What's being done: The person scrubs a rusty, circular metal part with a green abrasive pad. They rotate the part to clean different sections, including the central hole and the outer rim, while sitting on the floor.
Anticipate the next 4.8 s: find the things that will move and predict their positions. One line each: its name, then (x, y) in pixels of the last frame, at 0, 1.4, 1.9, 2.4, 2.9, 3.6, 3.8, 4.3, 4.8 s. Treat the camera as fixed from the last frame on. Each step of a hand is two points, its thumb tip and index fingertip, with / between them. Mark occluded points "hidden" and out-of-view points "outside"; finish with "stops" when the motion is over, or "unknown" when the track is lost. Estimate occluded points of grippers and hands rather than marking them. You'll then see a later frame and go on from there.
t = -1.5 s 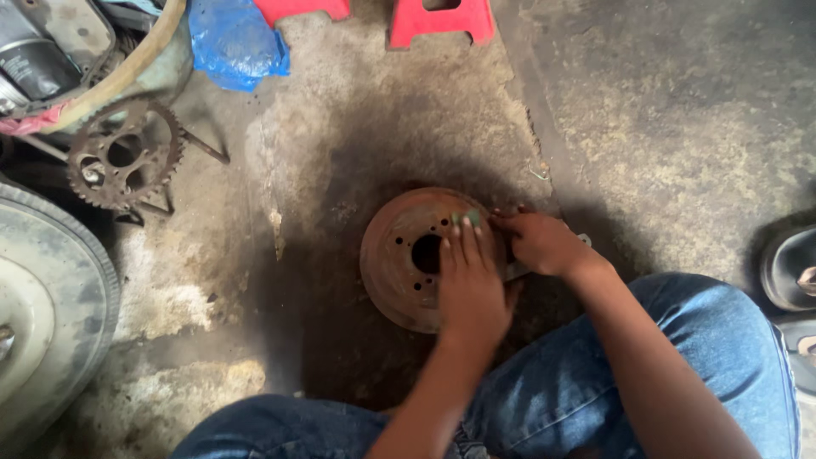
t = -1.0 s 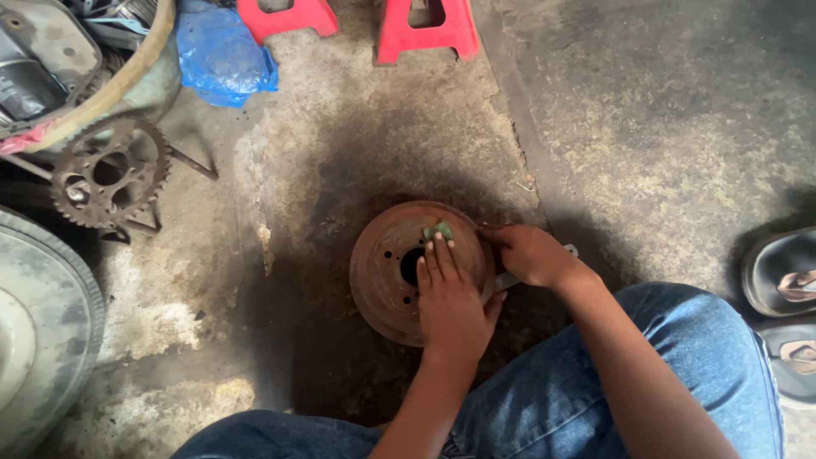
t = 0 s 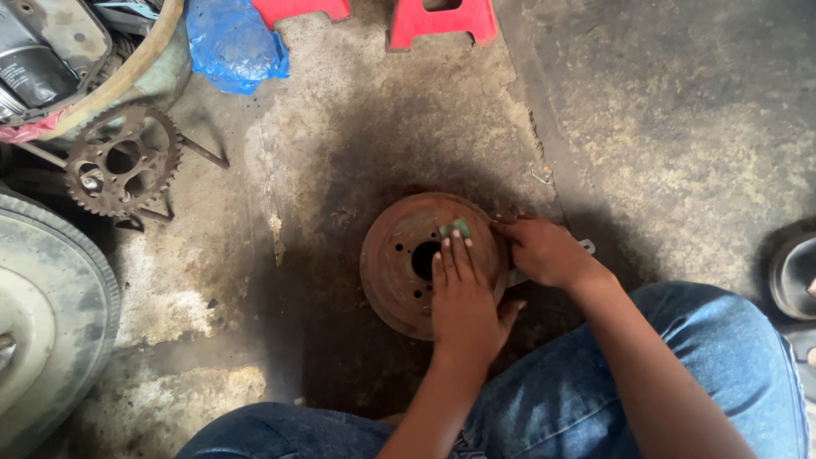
green abrasive pad: (455, 229) (469, 266) (467, 261) (464, 237) (450, 220) (473, 266) (445, 230) (443, 238) (461, 245)
left hand: (520, 302)/(467, 245) (533, 319)/(478, 272) (529, 312)/(478, 266) (511, 291)/(473, 246) (505, 270)/(459, 227) (538, 338)/(485, 282) (507, 283)/(455, 238) (522, 296)/(454, 246) (541, 311)/(470, 256)

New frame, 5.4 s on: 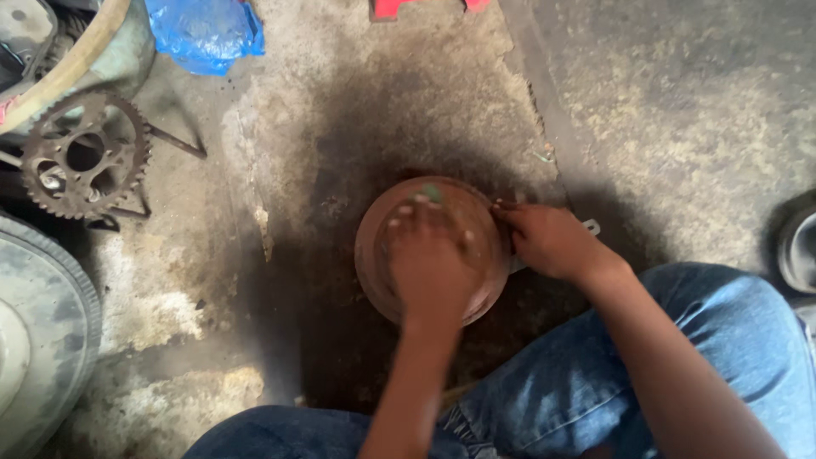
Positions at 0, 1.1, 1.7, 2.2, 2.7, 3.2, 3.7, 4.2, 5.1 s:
green abrasive pad: (428, 195) (428, 208) (447, 222) (452, 221) (460, 228) (460, 262) (426, 271) (395, 279) (370, 257)
left hand: (479, 243)/(446, 211) (384, 261)/(364, 263) (388, 256)/(367, 260) (385, 255)/(372, 267) (374, 248)/(355, 248) (352, 240)/(308, 198) (325, 268)/(301, 261) (353, 252)/(347, 260) (350, 246)/(355, 271)
right hand: (517, 235)/(495, 213) (454, 265)/(431, 244) (454, 269)/(443, 238) (475, 244)/(466, 233) (488, 224)/(477, 209) (475, 264)/(477, 249) (461, 311)/(450, 302) (419, 319)/(407, 301) (376, 293)/(378, 278)

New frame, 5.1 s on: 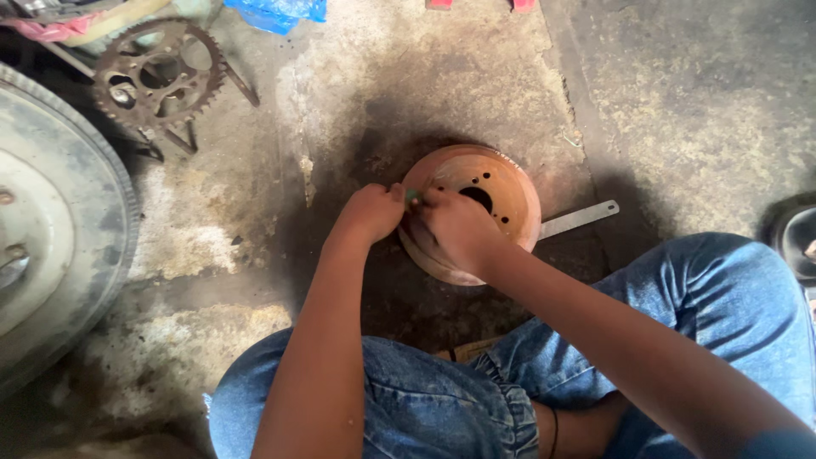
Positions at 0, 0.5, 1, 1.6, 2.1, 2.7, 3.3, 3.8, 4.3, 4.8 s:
green abrasive pad: (413, 198) (471, 226) (452, 221) (415, 201) (453, 223) (456, 244) (480, 238) (440, 215) (475, 250) (452, 149)
left hand: (395, 186)/(391, 217) (407, 190)/(393, 208) (398, 192)/(374, 162) (399, 184)/(377, 156) (399, 174)/(399, 174) (404, 172)/(399, 179) (398, 174)/(398, 179) (408, 174)/(406, 176) (408, 173)/(400, 173) (408, 171)/(409, 175)
right hand: (417, 229)/(419, 218) (497, 258)/(471, 230) (491, 257)/(456, 229) (431, 225)/(412, 212) (491, 268)/(452, 238) (501, 279)/(457, 241) (510, 272)/(488, 248) (458, 253)/(444, 224) (498, 300)/(473, 255) (474, 189)/(456, 164)

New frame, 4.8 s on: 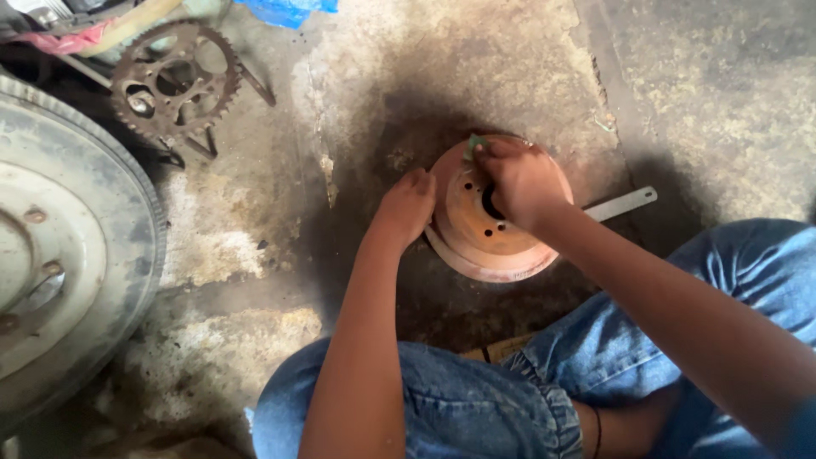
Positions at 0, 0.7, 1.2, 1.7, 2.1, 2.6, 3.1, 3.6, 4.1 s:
green abrasive pad: (476, 147) (454, 199) (461, 201) (502, 161) (475, 185) (530, 143) (496, 172) (487, 172) (478, 171)
left hand: (431, 171)/(430, 175) (433, 177)/(426, 175) (434, 179)/(425, 175) (436, 185)/(426, 183) (439, 176)/(430, 172) (424, 181)/(419, 161) (435, 162)/(418, 163) (423, 133)/(421, 172) (423, 129)/(419, 169)
right hand: (500, 188)/(481, 162) (481, 233)/(469, 211) (486, 220)/(478, 202) (502, 197)/(502, 183) (478, 232)/(476, 219) (518, 197)/(522, 189) (492, 194)/(498, 181) (470, 248)/(440, 224) (502, 204)/(484, 183)

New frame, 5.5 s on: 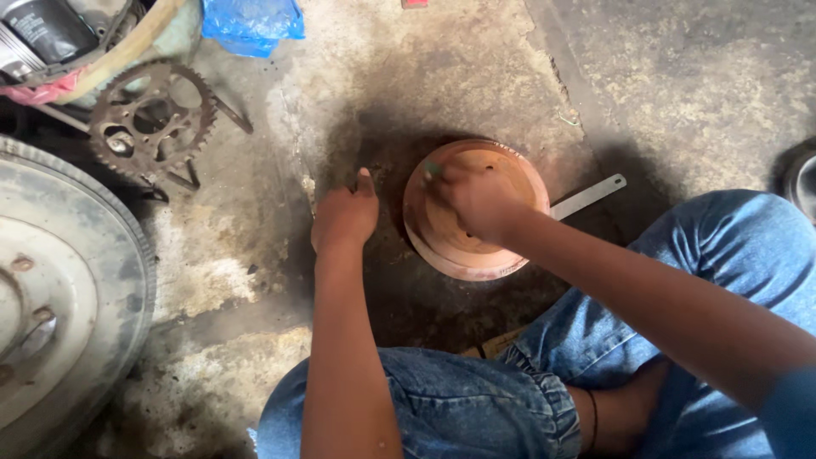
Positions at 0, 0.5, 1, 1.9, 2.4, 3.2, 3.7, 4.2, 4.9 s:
green abrasive pad: (432, 171) (452, 158) (492, 168) (479, 241) (464, 232) (465, 169) (483, 169) (501, 165) (446, 199)
left hand: (364, 170)/(352, 198) (371, 171)/(358, 191) (374, 174)/(364, 193) (368, 171)/(357, 190) (375, 174)/(359, 197) (391, 178)/(375, 191) (394, 179)/(380, 196) (392, 184)/(377, 198) (396, 178)/(375, 193)
right hand: (459, 213)/(430, 189) (471, 215)/(462, 186) (498, 213)/(485, 185) (508, 284)/(481, 259) (489, 270)/(468, 251) (470, 214)/(462, 196) (483, 212)/(475, 189) (502, 208)/(495, 184) (469, 257)/(456, 226)

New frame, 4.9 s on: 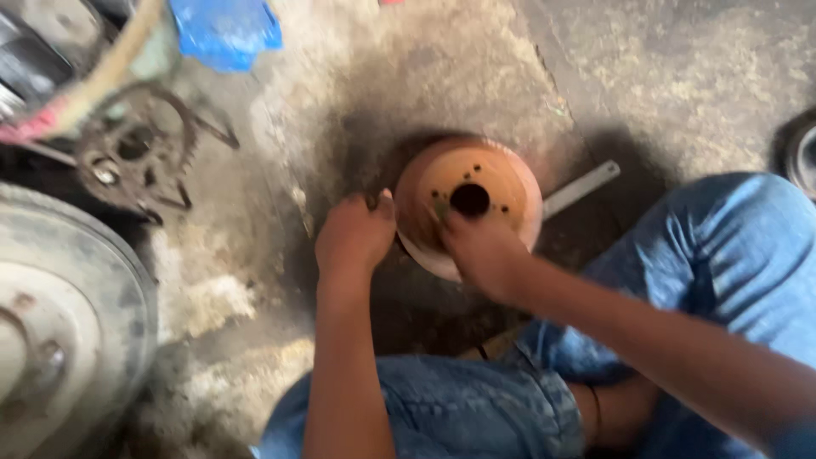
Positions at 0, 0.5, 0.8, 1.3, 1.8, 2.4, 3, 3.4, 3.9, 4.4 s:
green abrasive pad: (441, 208) (443, 203) (480, 175) (486, 178) (498, 179) (450, 165) (484, 207) (439, 223) (435, 183) (417, 181)
right hand: (467, 266)/(452, 235) (464, 252)/(439, 209) (480, 222)/(473, 187) (484, 225)/(475, 192) (518, 233)/(495, 181) (464, 209)/(450, 183) (508, 253)/(485, 220) (473, 261)/(450, 236) (450, 225)/(442, 206) (437, 228)/(426, 200)

